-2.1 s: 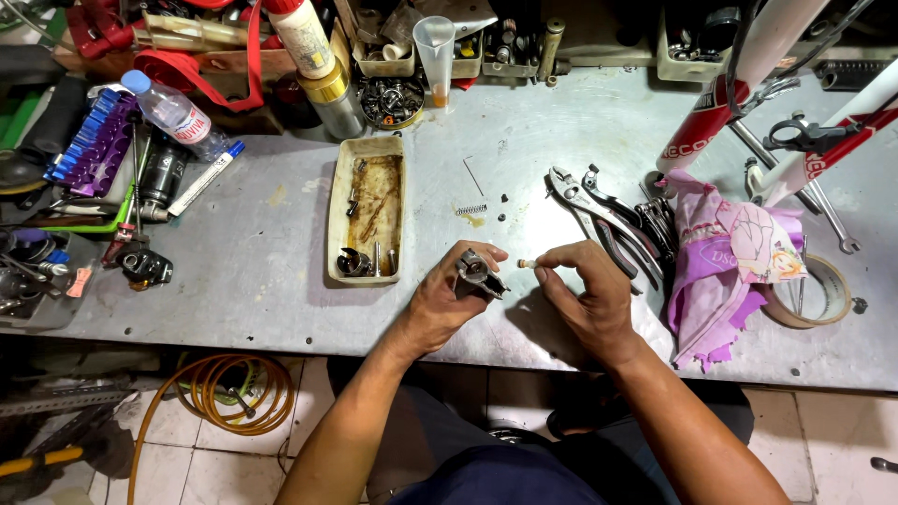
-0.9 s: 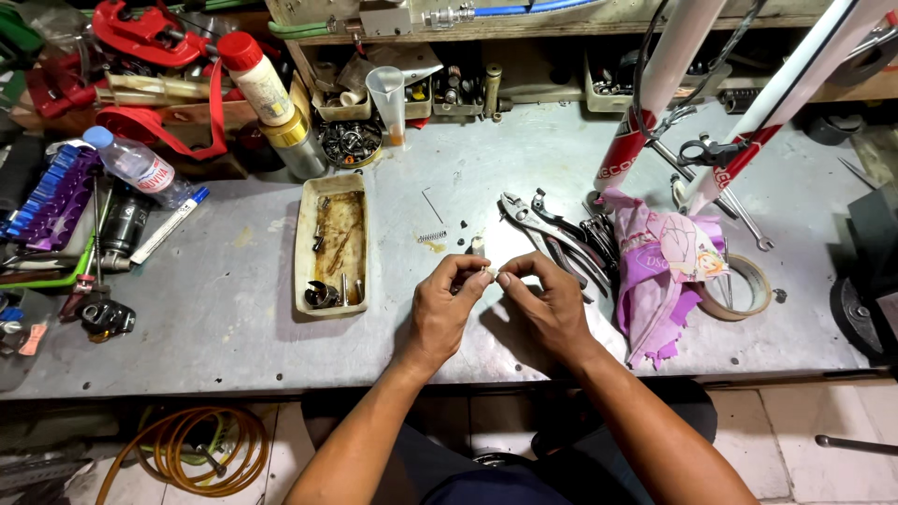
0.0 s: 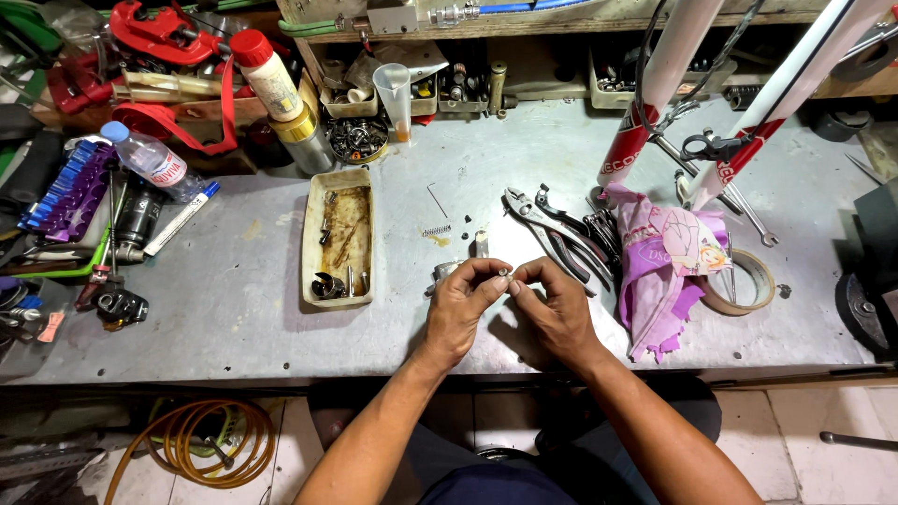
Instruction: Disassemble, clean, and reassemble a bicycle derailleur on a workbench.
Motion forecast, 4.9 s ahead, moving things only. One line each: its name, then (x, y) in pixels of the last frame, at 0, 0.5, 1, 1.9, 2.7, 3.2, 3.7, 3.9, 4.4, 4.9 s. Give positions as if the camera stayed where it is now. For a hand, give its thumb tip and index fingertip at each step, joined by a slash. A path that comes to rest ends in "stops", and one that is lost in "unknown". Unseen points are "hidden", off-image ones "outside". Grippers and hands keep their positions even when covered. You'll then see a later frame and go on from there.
small pale piston: (507, 276) (503, 280) (500, 301) (497, 286) (502, 291) (499, 293) (501, 301) stops
left hand: (508, 279)/(508, 265) (504, 281)/(502, 269) (505, 302)/(503, 290) (500, 291)/(499, 276) (501, 293)/(500, 282) (501, 297)/(500, 285) (503, 305)/(504, 295) stops
right hand: (513, 283)/(515, 283) (513, 284)/(515, 281) (510, 296)/(507, 295) (507, 292)/(508, 291) (509, 297)/(508, 304) (514, 298)/(510, 290) (513, 296)/(508, 298) (516, 297)/(512, 299) (511, 298)/(522, 299) (512, 309)/(528, 303)

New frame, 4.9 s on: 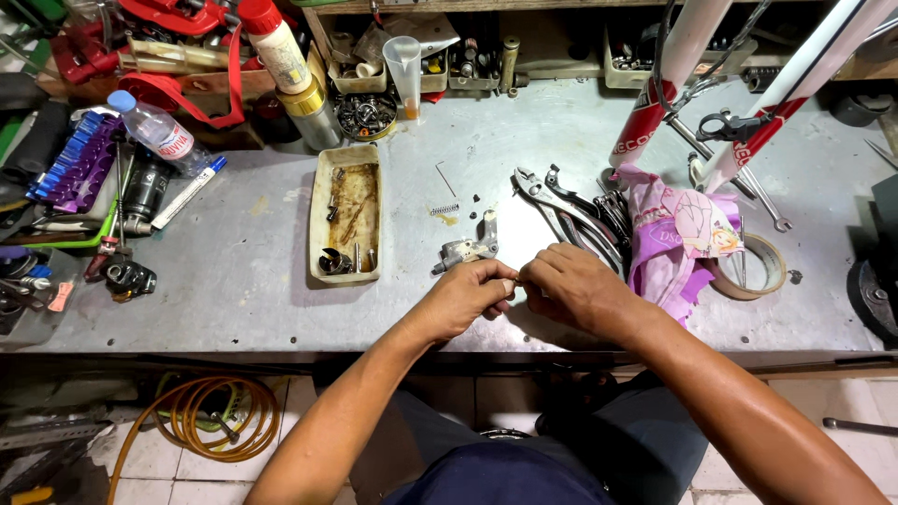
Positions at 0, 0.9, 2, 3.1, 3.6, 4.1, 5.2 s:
silver metal housing: (471, 245) (471, 245) (485, 235) (492, 400) (496, 401) (502, 398) (499, 229)
small pale piston: (515, 283) (469, 258) (523, 252) (505, 399) (499, 397) (504, 395) (514, 250)
left hand: (513, 282)/(517, 279) (463, 265)/(465, 251) (477, 256)/(476, 233) (471, 422)/(485, 391) (480, 416)/(492, 385) (488, 416)/(497, 389) (507, 254)/(506, 247)
right hand: (521, 289)/(537, 283) (486, 218)/(485, 207) (537, 251)/(537, 249) (522, 401)/(522, 396) (512, 404)/(514, 397) (514, 393)/(519, 392) (548, 243)/(547, 243)

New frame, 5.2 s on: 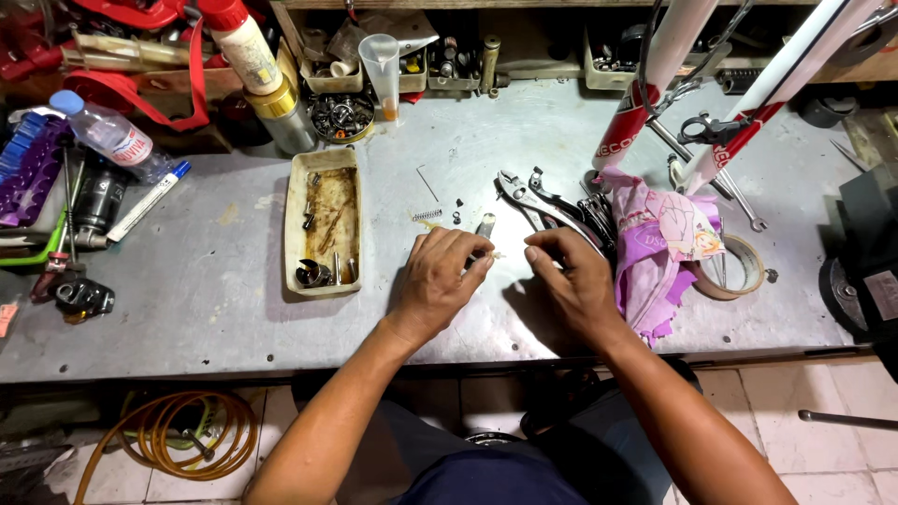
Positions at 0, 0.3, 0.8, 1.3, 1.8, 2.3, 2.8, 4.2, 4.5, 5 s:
small pale piston: (498, 255) (494, 245) (486, 249) (487, 250) (487, 254) (479, 248) (472, 241) stops
silver slip-joint pliers: (539, 205) (539, 205) (534, 200) (571, 212) (639, 224) (667, 214) stops
black-handled needle-nose pliers: (551, 223) (551, 223) (551, 223) (551, 223) (551, 223) (545, 226) (554, 203) (522, 241) (523, 241) (522, 253)
pink and purple rag: (657, 248) (669, 226) (662, 217) (681, 213) (757, 216) (740, 230) stops
left hand: (492, 259)/(491, 252) (485, 250)/(485, 240) (482, 256)/(480, 247) (481, 259)/(480, 252) (480, 258)/(481, 249) (475, 250)/(475, 242) (468, 250)/(466, 241) (462, 242)/(457, 231) stops
right hand: (533, 246)/(532, 247) (557, 251)/(571, 240) (568, 237)/(573, 221) (618, 242)/(621, 225) (651, 239)/(658, 213) (545, 242)/(563, 230) (569, 212)/(559, 178) (534, 254)/(513, 223) (537, 251)/(511, 223) (527, 268)/(509, 241)

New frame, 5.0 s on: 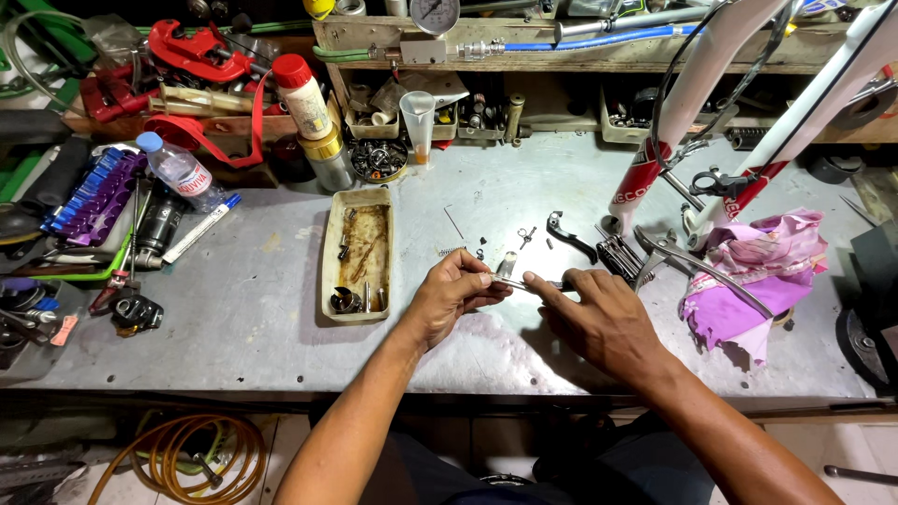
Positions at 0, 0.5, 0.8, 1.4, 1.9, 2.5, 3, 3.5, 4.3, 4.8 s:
silver metal housing: (504, 268) (504, 268) (503, 276) (497, 288) (503, 288) (510, 282) (509, 284) (503, 283) stops
small pale piston: (492, 278) (518, 265) (521, 272) (514, 291) (502, 296) hidden hidden hidden hidden hidden
black-handled needle-nose pliers: (546, 288) (569, 288) (571, 294) (568, 309) (553, 312) (537, 301) (534, 298) (533, 296) (515, 291) (513, 289)
left hand: (491, 279)/(486, 270) (470, 288)/(488, 263) (475, 288)/(485, 271) (466, 296)/(483, 276) (471, 294)/(490, 279) (469, 296)/(490, 279) (465, 298)/(488, 279) (466, 293)/(485, 275) (458, 292)/(482, 273) (458, 292)/(482, 273)
right hand: (549, 303)/(533, 277) (574, 310)/(564, 279) (577, 313)/(567, 284) (572, 330)/(559, 299) (552, 330)/(544, 304) (534, 317)/(531, 293) (532, 316)/(528, 290) (544, 310)/(542, 306) (530, 302)/(534, 303) (529, 300)/(527, 293)

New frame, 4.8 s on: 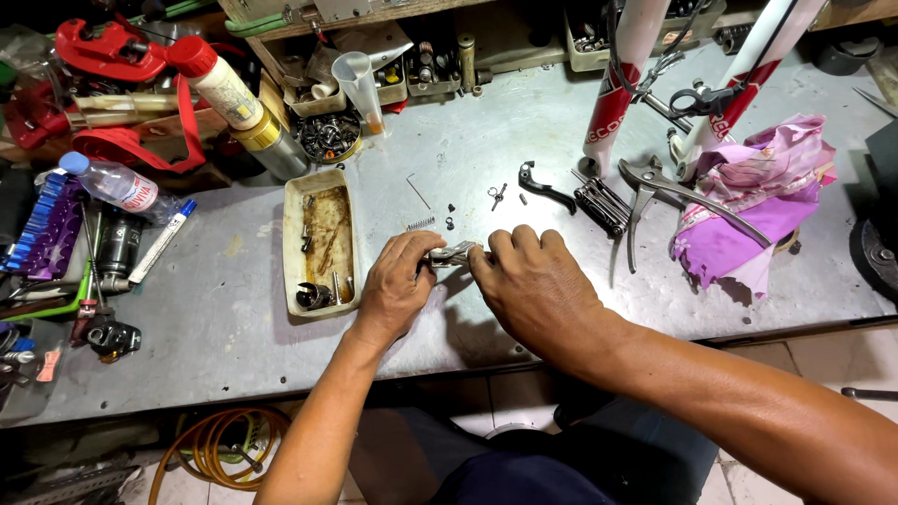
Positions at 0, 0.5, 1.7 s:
black-handled needle-nose pliers: (466, 261) (464, 261) (491, 261)
right hand: (491, 268)/(490, 259) (489, 269)/(490, 263) (508, 274)/(495, 249)

